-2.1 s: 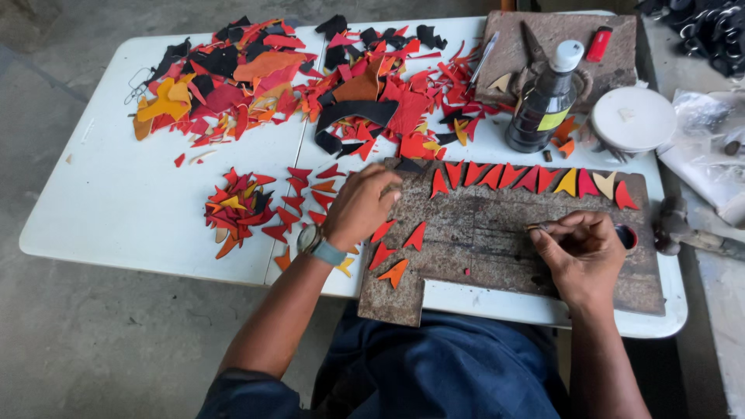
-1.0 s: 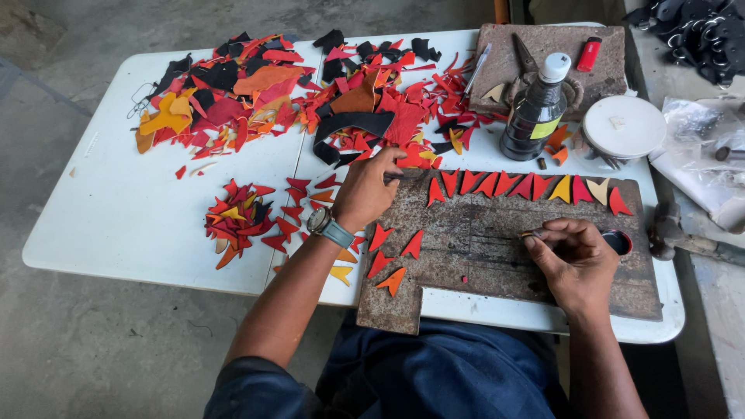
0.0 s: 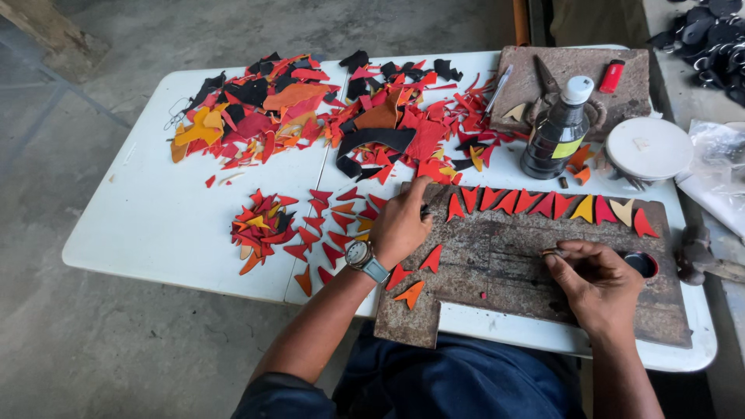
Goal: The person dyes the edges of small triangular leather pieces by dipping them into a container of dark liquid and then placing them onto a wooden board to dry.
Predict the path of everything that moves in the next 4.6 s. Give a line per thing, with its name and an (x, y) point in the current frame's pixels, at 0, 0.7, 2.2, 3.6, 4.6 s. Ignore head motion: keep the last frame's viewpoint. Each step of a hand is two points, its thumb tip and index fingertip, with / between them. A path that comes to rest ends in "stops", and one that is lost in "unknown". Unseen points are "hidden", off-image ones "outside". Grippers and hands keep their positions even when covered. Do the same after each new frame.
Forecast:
small dye applicator: (552, 251) (553, 254) (585, 247) (567, 250) (561, 262)
red triangular leather piece: hidden hidden (508, 247) (544, 269) (536, 269)
left hand: (433, 215)/(429, 175) (405, 181)/(398, 181) (501, 247)/(511, 221) (534, 258)/(520, 235) (528, 258)/(512, 237)
right hand: (552, 260)/(561, 249) (553, 262)/(564, 251) (588, 258)/(600, 248) (571, 263)/(629, 237) (565, 275)/(611, 254)

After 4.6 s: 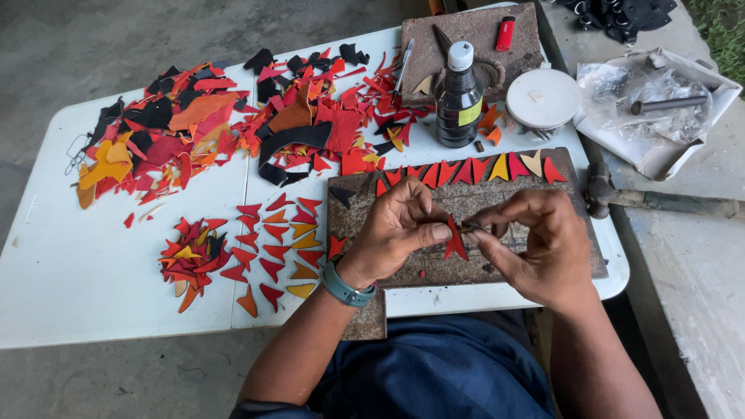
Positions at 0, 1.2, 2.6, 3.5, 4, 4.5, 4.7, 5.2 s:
small dye applicator: (473, 227) (517, 224) (476, 236) (474, 246) (475, 248) (489, 245) (488, 251) (483, 246)
red triangular leather piece: (454, 239) (459, 237) (458, 234) (454, 246) (452, 241) (445, 232) stops
left hand: (445, 230)/(428, 213) (440, 234)/(431, 201) (442, 234)/(428, 207) (440, 242)/(417, 205) (436, 239)/(409, 205) (426, 234)/(396, 204) (425, 228)/(393, 201) (429, 233)/(396, 206)
right hand: (479, 238)/(511, 210) (528, 231)/(575, 204) (481, 248)/(529, 227) (486, 257)/(527, 229) (487, 265)/(526, 236) (500, 255)/(546, 229) (497, 264)/(545, 243) (495, 258)/(541, 235)

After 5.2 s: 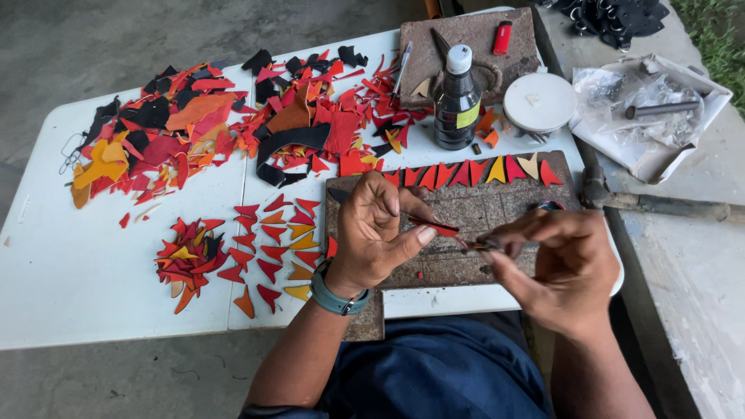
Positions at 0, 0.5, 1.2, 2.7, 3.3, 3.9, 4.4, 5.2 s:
small dye applicator: (483, 244) (526, 225) (471, 226) (461, 229) (472, 206) (461, 242) (467, 229) (474, 225)
red triangular leather piece: (442, 230) (455, 223) (435, 229) (432, 234) (424, 212) (438, 210) (449, 226) (445, 240)
left hand: (429, 231)/(396, 204) (445, 226)/(425, 205) (427, 232)/(427, 212) (429, 240)/(417, 218) (423, 221)/(407, 203) (429, 219)/(418, 205) (438, 234)/(427, 211) (437, 247)/(424, 226)
right hand: (495, 257)/(541, 234) (540, 236)/(591, 213) (479, 238)/(501, 210) (467, 237)/(489, 208) (477, 211)/(509, 181) (468, 253)/(513, 232) (473, 240)/(514, 218) (484, 237)/(525, 214)

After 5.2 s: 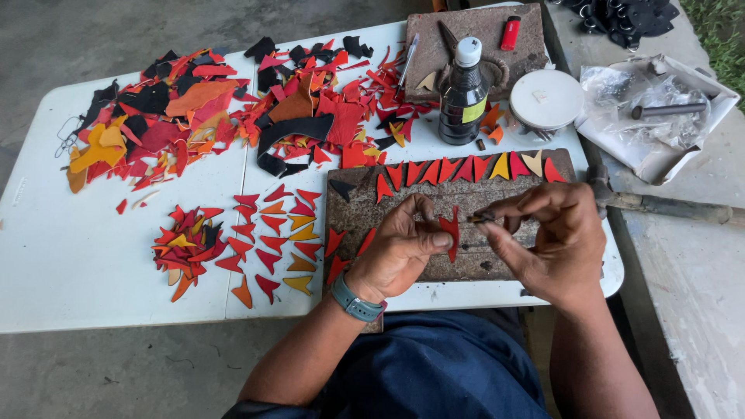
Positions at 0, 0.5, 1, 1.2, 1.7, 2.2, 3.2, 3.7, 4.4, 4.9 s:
small dye applicator: (481, 218) (463, 246) (487, 222) (483, 225) (483, 221) (486, 221) (478, 220) (467, 253) (477, 219) (477, 222)
red triangular leather piece: (451, 232) (448, 214) (452, 228) (454, 233) (459, 241) (462, 244) (458, 242) (453, 219) (459, 236) (445, 190)
left hand: (442, 239)/(429, 218) (438, 220)/(427, 206) (443, 235)/(444, 210) (445, 238)/(446, 213) (449, 244)/(455, 219) (451, 249)/(458, 222) (448, 246)/(455, 220) (443, 224)/(447, 201) (449, 243)/(454, 217) (434, 199)/(432, 189)
right hand: (490, 230)/(533, 207) (469, 260)/(506, 239) (497, 233)/(540, 211) (493, 238)/(534, 216) (491, 230)/(534, 211) (496, 231)/(540, 211) (485, 234)/(526, 215) (470, 259)/(508, 243) (482, 229)/(523, 211) (478, 231)/(527, 228)

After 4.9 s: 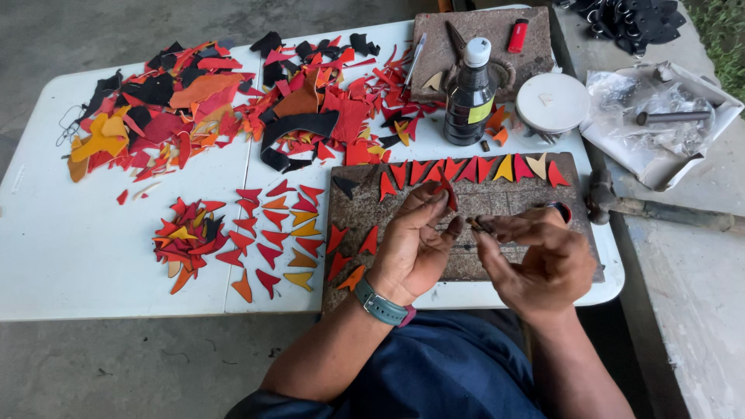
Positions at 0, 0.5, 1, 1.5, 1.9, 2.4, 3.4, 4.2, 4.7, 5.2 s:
small dye applicator: (480, 225) (552, 194) (543, 194) (513, 199) (491, 200) (479, 202) (482, 203) stops
red triangular leather piece: (447, 192) (374, 160) (375, 181) stops
bunch of black, brown and red leather scraps: (309, 113) (309, 113) (309, 113) (309, 113) (309, 113) (309, 113) (300, 110) (240, 99) (247, 112) (247, 112)
left hand: (436, 200)/(434, 191) (380, 172)/(360, 148) (372, 181)/(358, 158) (377, 204)/(363, 157) (359, 168)/(352, 143) (329, 173)/(330, 164) (339, 145)/(345, 126) (260, 88)/(255, 92) (305, 150)/(312, 137) (346, 164)/(345, 165)
right hand: (481, 234)/(530, 231) (559, 205)/(610, 204) (549, 205)/(592, 202) (519, 203)/(553, 201) (495, 206)/(522, 201) (482, 208)/(505, 197) (485, 209)/(509, 200) stops

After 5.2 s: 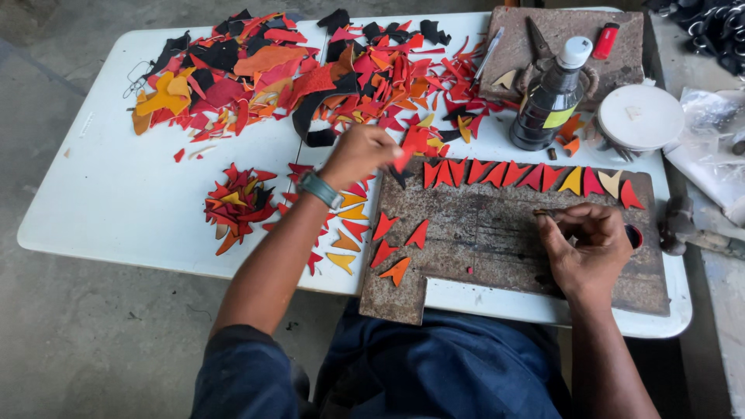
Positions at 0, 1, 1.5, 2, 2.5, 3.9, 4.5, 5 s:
small dye applicator: (544, 212) (545, 210) (543, 211) (541, 213) (519, 215) (531, 214) stops
red triangular leather piece: (406, 151) (483, 250) stops
red triangular leather piece: hidden hidden hidden (425, 159) (477, 236) stops
yellow triangular leather piece: hidden hidden hidden hidden (379, 148) (415, 149) (473, 217) (473, 217)
left hand: (398, 152)/(396, 152) (339, 110)/(341, 103) (354, 120)/(353, 110) (416, 161)/(415, 158) (461, 204)/(452, 203) (399, 157)/(400, 130) (416, 154)/(415, 150) (354, 137)/(350, 128)
right hand: (546, 219)/(575, 214) (548, 216)/(574, 216) (547, 218)/(573, 217) (544, 219)/(573, 212) (523, 223)/(542, 212) (533, 220)/(557, 206) stops

